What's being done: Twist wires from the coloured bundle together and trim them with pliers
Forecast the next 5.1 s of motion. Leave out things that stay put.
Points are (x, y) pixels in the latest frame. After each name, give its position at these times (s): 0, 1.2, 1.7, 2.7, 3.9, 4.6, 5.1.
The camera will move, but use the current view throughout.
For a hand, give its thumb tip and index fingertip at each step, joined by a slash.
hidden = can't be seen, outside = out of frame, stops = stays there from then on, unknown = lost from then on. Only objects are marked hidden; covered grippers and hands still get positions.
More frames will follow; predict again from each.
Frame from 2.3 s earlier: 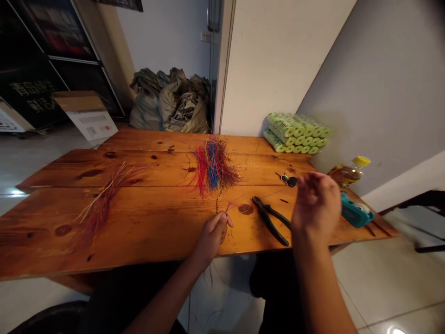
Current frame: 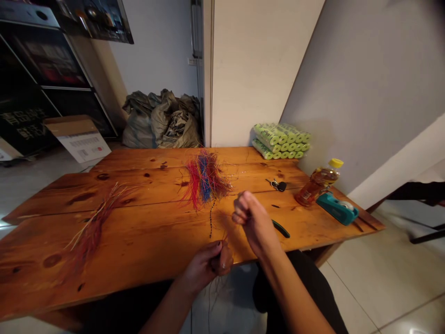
thin red and blue wire strands: (225, 238) (219, 228) (220, 229) (216, 230) (211, 225) stops
left hand: (222, 244)/(218, 263) (215, 231)/(217, 249) (216, 232)/(217, 250) (215, 230)/(215, 248) (207, 223)/(213, 238) (206, 223)/(214, 235) (209, 223)/(217, 235)
right hand: (250, 191)/(251, 207) (232, 197)/(225, 197) (237, 195)/(226, 207) (324, 180)/(312, 193) (253, 197)/(247, 211) (218, 206)/(219, 211) (311, 176)/(303, 202)

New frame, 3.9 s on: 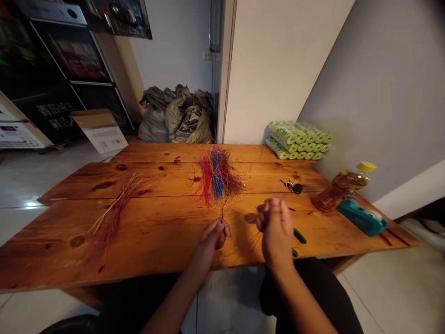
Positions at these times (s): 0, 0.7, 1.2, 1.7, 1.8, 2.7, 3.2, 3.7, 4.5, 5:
thin red and blue wire strands: (226, 223) (227, 222) (226, 223) (237, 233) (236, 234) (236, 231) (230, 222) (237, 211) (234, 222) (230, 223)
left hand: (222, 220)/(226, 237) (220, 221)/(228, 233) (223, 221)/(231, 233) (235, 233)/(239, 251) (235, 233)/(238, 252) (241, 233)/(239, 241) (230, 225)/(229, 238) (203, 216)/(204, 226) (231, 227)/(228, 226) (228, 224)/(226, 222)
right hand: (274, 198)/(265, 212) (235, 204)/(235, 209) (345, 180)/(331, 207) (237, 205)/(234, 211) (233, 207)/(232, 220) (240, 205)/(239, 211) (234, 218)/(230, 221) (284, 198)/(279, 198) (237, 218)/(232, 217) (235, 220)/(232, 220)

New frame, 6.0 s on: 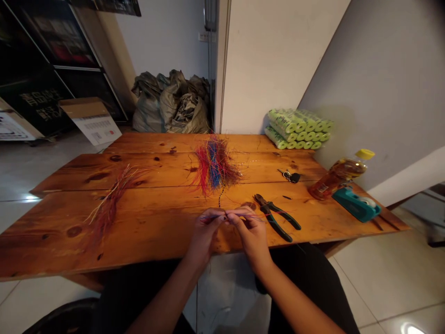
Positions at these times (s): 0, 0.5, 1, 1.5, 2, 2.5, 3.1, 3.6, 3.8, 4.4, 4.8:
thin red and blue wire strands: (225, 214) (225, 219) (224, 221) (227, 216) (229, 218) (180, 195) stops
left hand: (225, 217)/(223, 216) (223, 221)/(218, 219) (224, 221)/(218, 221) (226, 217)/(222, 217) (227, 218)/(226, 217) (181, 196)/(179, 197) (178, 194)/(176, 196) (181, 195)/(178, 196) stops
right hand: (230, 214)/(226, 213) (230, 219)/(226, 218) (230, 222)/(225, 221) (231, 214)/(229, 215) (231, 213)/(229, 219) (254, 199)/(254, 195) (227, 216)/(227, 215) (227, 215)/(226, 217) (237, 204)/(236, 204) (252, 202)/(250, 202) (244, 202)/(243, 204)

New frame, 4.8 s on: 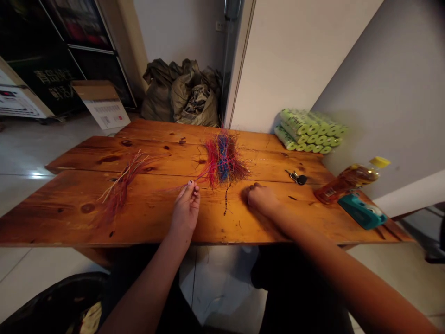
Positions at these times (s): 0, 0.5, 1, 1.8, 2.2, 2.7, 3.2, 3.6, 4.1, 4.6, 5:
thin red and blue wire strands: (193, 183) (197, 182) (201, 184) (218, 194) (223, 197) (224, 196) (225, 197) (231, 197) (227, 199) (231, 200) (230, 203)
left hand: (194, 183)/(192, 184) (197, 184)/(195, 184) (202, 186)/(200, 185) (219, 194)/(217, 195) (223, 196)/(223, 196) (224, 196)/(223, 198) (224, 198)/(224, 199) (227, 199)/(230, 196) (224, 198)/(225, 202) (224, 202)/(230, 202) (226, 206)/(227, 204)
right hand: (251, 198)/(250, 200) (251, 193)/(250, 192) (271, 167)/(274, 167) (224, 200)/(222, 203) (226, 201)/(224, 206) (226, 200)/(226, 198) (229, 200)/(226, 198) (232, 201)/(230, 199) (232, 202)/(227, 203) (237, 201)/(236, 200) (232, 203)/(232, 204)

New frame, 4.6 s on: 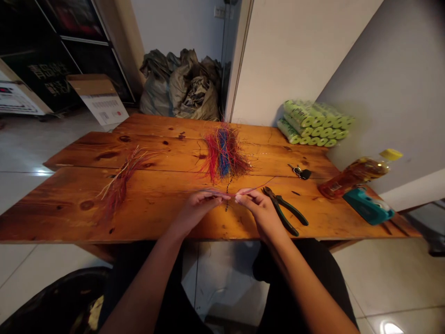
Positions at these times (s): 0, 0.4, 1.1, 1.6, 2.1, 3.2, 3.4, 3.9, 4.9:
left hand: (224, 198)/(231, 198) (227, 202)/(228, 200) (227, 196)/(222, 194) (226, 196)/(226, 197) (229, 201)/(228, 199) (225, 199)/(226, 196) (227, 199)/(225, 197) (224, 199)/(221, 198) (226, 195)/(225, 187)

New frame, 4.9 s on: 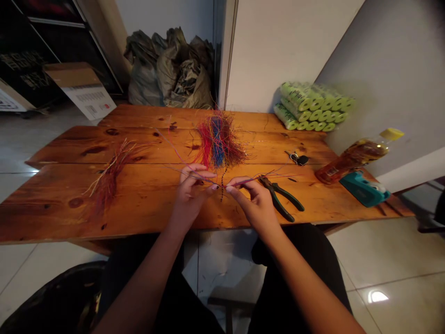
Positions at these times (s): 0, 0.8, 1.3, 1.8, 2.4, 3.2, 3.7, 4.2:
left hand: (217, 185)/(215, 177) (217, 187)/(219, 187) (221, 187)/(223, 187) (224, 188)/(226, 192) (216, 183)/(216, 185) (219, 185)/(220, 187) (223, 189)/(223, 191) (221, 189)/(221, 191)
right hand: (230, 188)/(228, 188) (230, 188)/(226, 188) (227, 188)/(225, 186) (232, 186)/(232, 190) (226, 193)/(226, 196) (232, 184)/(231, 187) (232, 183)/(232, 185) (233, 192)/(234, 196)

